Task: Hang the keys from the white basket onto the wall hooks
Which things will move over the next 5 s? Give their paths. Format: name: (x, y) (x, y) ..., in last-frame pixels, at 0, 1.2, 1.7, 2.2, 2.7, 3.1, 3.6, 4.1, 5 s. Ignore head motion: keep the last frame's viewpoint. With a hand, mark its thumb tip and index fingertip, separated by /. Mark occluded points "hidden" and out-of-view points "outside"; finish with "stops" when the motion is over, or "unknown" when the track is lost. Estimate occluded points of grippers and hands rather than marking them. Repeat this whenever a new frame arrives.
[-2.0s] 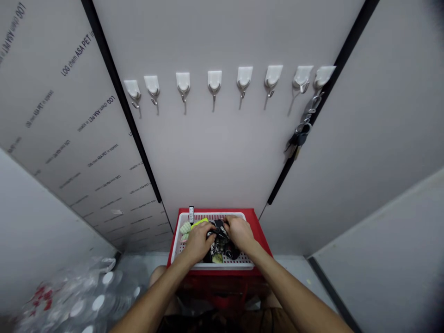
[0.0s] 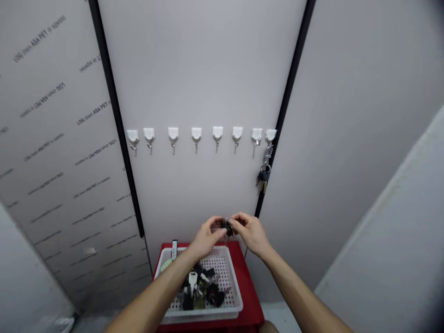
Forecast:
key bunch with black fob and silver key: (228, 227) (254, 161) stops
small bunch of black-headed keys: hidden hidden (199, 276) (196, 271) (196, 267) (198, 261) (205, 251) (218, 202) (237, 162)
left hand: (225, 231)/(226, 221) (212, 227)/(215, 221) (194, 275)/(198, 267) (189, 276)/(195, 263) (189, 272)/(190, 261) (190, 267)/(191, 263) (206, 244)/(209, 241) (222, 210)/(224, 204) (208, 224)/(212, 217)
right hand: (231, 220)/(230, 225) (244, 208)/(238, 202) (206, 276)/(203, 272) (199, 272)/(195, 267) (204, 263)/(201, 267) (202, 253)/(200, 257) (206, 237)/(205, 243) (225, 193)/(225, 192) (236, 201)/(232, 193)

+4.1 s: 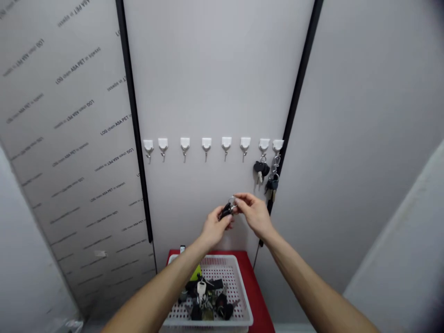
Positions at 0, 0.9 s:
small bunch of black-headed keys: (227, 209) (245, 171)
left hand: (231, 218)/(233, 211) (216, 232)/(220, 224)
right hand: (235, 200)/(234, 199) (245, 209)/(241, 201)

